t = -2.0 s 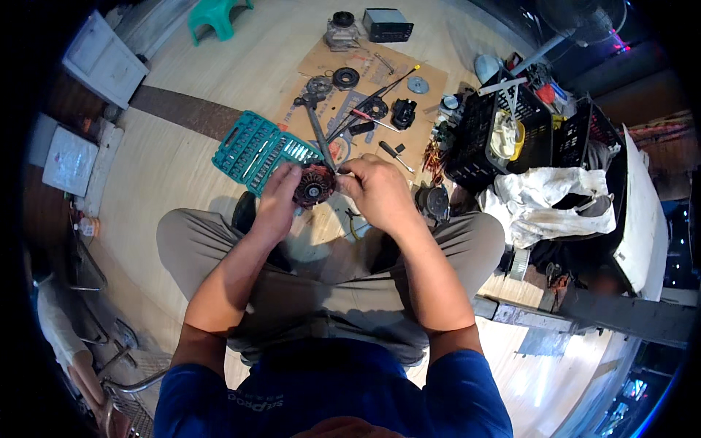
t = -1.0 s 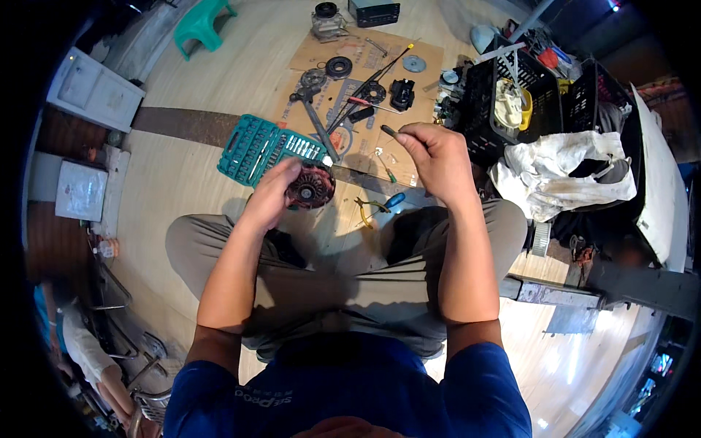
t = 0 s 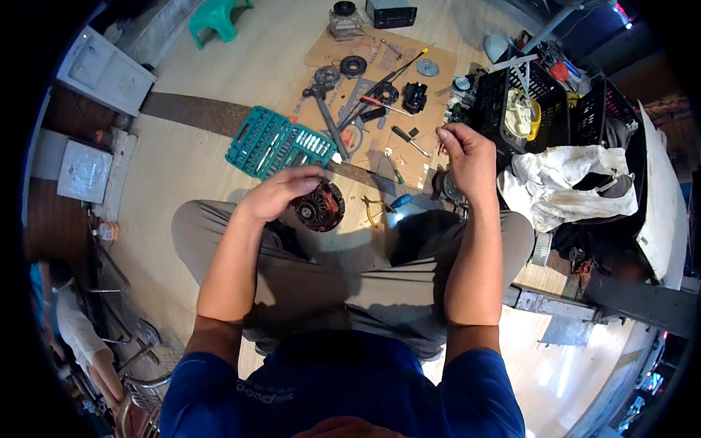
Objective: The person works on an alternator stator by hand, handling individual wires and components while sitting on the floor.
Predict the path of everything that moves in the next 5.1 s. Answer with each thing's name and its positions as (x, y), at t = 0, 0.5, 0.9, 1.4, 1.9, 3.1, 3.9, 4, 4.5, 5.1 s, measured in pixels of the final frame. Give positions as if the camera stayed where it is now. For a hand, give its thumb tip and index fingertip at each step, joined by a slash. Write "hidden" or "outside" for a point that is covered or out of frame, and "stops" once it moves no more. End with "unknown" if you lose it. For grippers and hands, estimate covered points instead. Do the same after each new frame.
round copper-wound stator: (319, 206) (334, 217) (338, 217) (337, 218) (343, 215) (348, 205) (352, 179) (348, 178) (347, 183) (346, 190)
thin copper wire strand: (425, 137) (433, 136) (437, 133) (450, 137) (505, 155) hidden hidden (373, 185) (367, 163) (397, 148)
left hand: (313, 184)/(325, 182) (336, 226)/(336, 207) (340, 225)/(339, 205) (347, 219)/(340, 204) (354, 203)/(352, 203) (352, 174)/(356, 186) (340, 171)/(352, 161) (342, 176)/(349, 162) (346, 178)/(348, 165) (340, 175)/(355, 172)
right hand: (441, 134)/(443, 133) (449, 131)/(453, 126) (451, 129)/(455, 125) (468, 131)/(471, 126) (523, 149)/(529, 148) (352, 220)/(350, 187) (358, 197)/(365, 172) (366, 199)/(370, 169) (379, 167)/(379, 159) (412, 143)/(415, 139)

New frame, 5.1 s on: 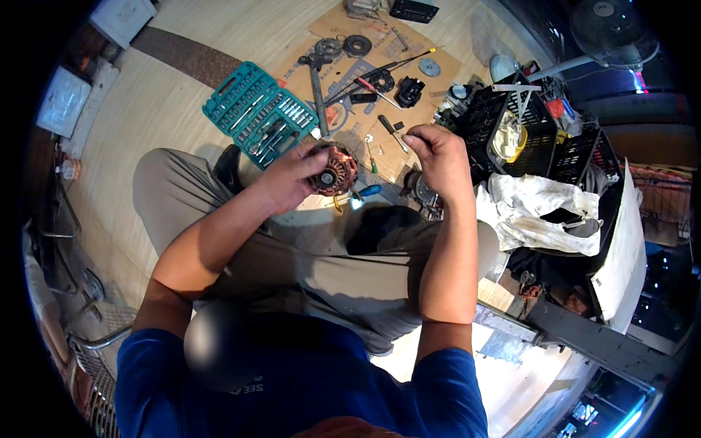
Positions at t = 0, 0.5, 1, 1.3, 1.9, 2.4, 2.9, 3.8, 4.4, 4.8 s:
round copper-wound stator: (331, 171) (303, 136) (314, 185) (309, 174) (298, 133) (305, 138) (308, 161) (309, 148) (286, 118) (291, 122)
thin copper wire strand: (392, 140) (438, 156) (474, 156) (476, 150) (491, 189) (430, 162) (337, 130) (387, 152) (446, 148) (526, 242)
left hand: (329, 155)/(344, 154) (300, 116)/(314, 115) (325, 174)/(338, 170) (328, 172)/(319, 162) (291, 106)/(309, 107) (302, 117)/(318, 116) (318, 150)/(327, 151) (321, 150)/(316, 142) (278, 96)/(286, 85) (285, 100)/(295, 98)
right hand: (409, 140)/(413, 136) (454, 165)/(458, 162) (489, 157)/(492, 156) (489, 152)/(494, 149) (505, 197)/(505, 199) (338, 138)/(338, 107) (352, 128)/(356, 126) (405, 156)/(411, 152) (467, 158)/(470, 159) (541, 248)/(543, 245)

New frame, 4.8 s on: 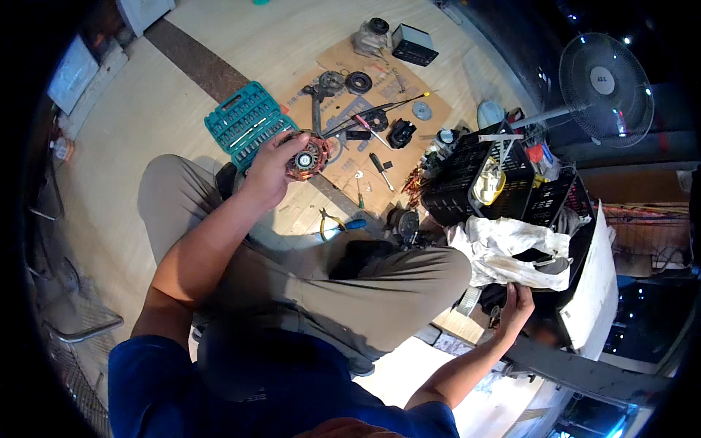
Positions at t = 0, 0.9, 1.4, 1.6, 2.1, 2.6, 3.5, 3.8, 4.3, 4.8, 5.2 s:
round copper-wound stator: (306, 157) (314, 170) (318, 188) (311, 174) (314, 184) (305, 159) (305, 212) (291, 137) (304, 156) (308, 170) (310, 166)
thin copper wire strand: (498, 278) (422, 218) (352, 169) (365, 173) (390, 186) (422, 183) (469, 197) (479, 229) (419, 203) (335, 170) (359, 162)
left hand: (304, 136)/(312, 135) (315, 157)/(322, 152) (324, 182)/(327, 174) (309, 153)/(320, 154) (329, 188)/(322, 180) (294, 133)/(312, 133) (310, 213)/(321, 202) (281, 118)/(297, 118) (301, 136)/(306, 134) (310, 155)/(310, 149) (308, 145)/(320, 144)
right hand: (512, 284)/(514, 281) (331, 186)/(339, 160) (362, 171)/(363, 168) (379, 174)/(381, 173) (405, 190)/(406, 188) (432, 192)/(434, 190) (482, 202)/(485, 200) (493, 237)/(496, 235) (461, 226)/(470, 207) (343, 180)/(344, 164) (370, 166)/(368, 166)

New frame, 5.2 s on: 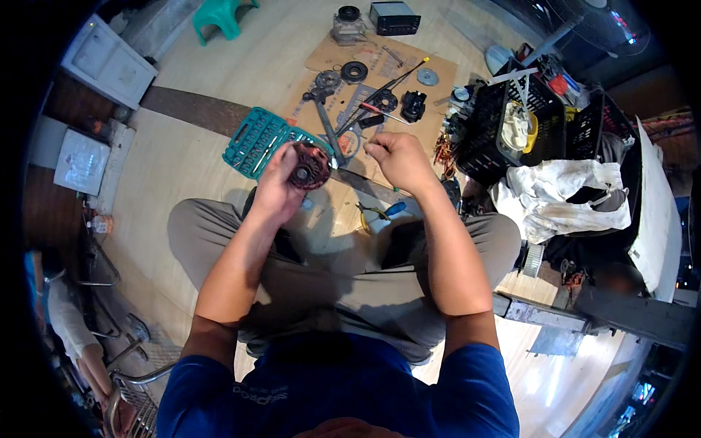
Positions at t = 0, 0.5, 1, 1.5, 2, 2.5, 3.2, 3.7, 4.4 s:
round copper-wound stator: (307, 166) (309, 171) (299, 163) (299, 166) (276, 151) (283, 151) (299, 165) (322, 189) (284, 155)
thin copper wire strand: (357, 147) (355, 162) (412, 136) (437, 140) (469, 135) (417, 143) (328, 163) (353, 157) (378, 161)
left hand: (296, 149)/(310, 143) (321, 168)/(318, 166) (281, 153)/(301, 140) (310, 159)/(306, 154) (263, 142)/(282, 130) (258, 134)/(287, 128) (277, 145)/(300, 143) (328, 184)/(330, 174) (266, 135)/(280, 131)
right hand: (370, 147)/(369, 148) (372, 165)/(375, 160) (429, 135)/(432, 135) (452, 141)/(451, 140) (486, 136)/(487, 140) (460, 136)/(468, 117) (342, 170)/(342, 158) (366, 157)/(370, 148) (400, 166)/(405, 160)

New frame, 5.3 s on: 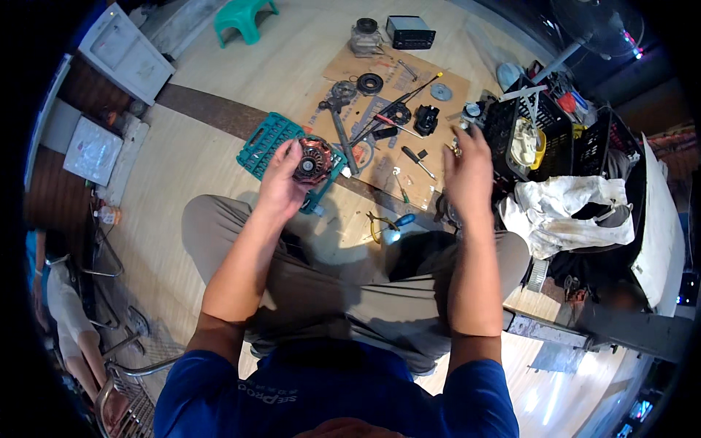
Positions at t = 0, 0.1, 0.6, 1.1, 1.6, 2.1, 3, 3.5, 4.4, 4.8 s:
round copper-wound stator: (311, 161) (315, 165) (306, 168) (327, 190) (299, 159) (326, 195) (309, 170) (314, 192) (275, 147) (288, 154)
thin copper wire strand: hidden hidden (330, 171) (370, 150) (363, 182) (430, 132) (458, 145) (470, 142) (457, 150) (411, 154)
left hand: (296, 144)/(311, 140) (299, 145)/(312, 142) (294, 149)/(305, 144) (323, 188)/(330, 170) (283, 140)/(302, 137) (323, 193)/(332, 176) (313, 161)/(312, 158) (322, 183)/(322, 178) (257, 134)/(270, 129) (274, 139)/(280, 132)
right hand: (443, 153)/(451, 129) (377, 165)/(376, 135) (338, 178)/(345, 172) (380, 150)/(385, 144) (383, 189)/(387, 182) (444, 130)/(449, 129) (471, 149)/(473, 148) (485, 143)/(490, 142) (473, 157)/(477, 154) (411, 142)/(416, 128)

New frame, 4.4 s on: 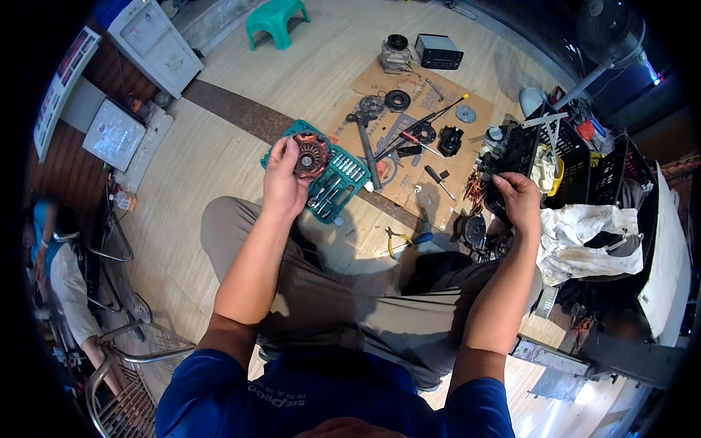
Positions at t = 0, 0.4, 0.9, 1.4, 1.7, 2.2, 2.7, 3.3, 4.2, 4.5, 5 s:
round copper-wound stator: (308, 155) (320, 164) (339, 178) (327, 174) (322, 168) (348, 199) (326, 178) (317, 167) (334, 182) (335, 192) (331, 188)
thin copper wire strand: (481, 174) (437, 174) (362, 178) (382, 176) (376, 188) (412, 173) (468, 161) (454, 164) (457, 167) (447, 169) (445, 154)
left hand: (291, 140)/(304, 137) (308, 147)/(313, 141) (344, 179)/(342, 168) (315, 149)/(332, 145) (306, 146)/(327, 144) (357, 196)/(354, 187) (313, 156)/(332, 152) (303, 146)/(322, 147) (315, 173)/(322, 173) (323, 185)/(329, 184) (351, 170)/(355, 171)
right hand: (495, 181)/(499, 178) (440, 163)/(445, 149) (373, 182)/(375, 174) (397, 179)/(401, 176) (392, 194)/(395, 190) (427, 175)/(430, 171) (483, 164)/(486, 165) (469, 168)/(468, 168) (465, 167)/(468, 167) (457, 169)/(461, 169) (457, 154)/(458, 155)

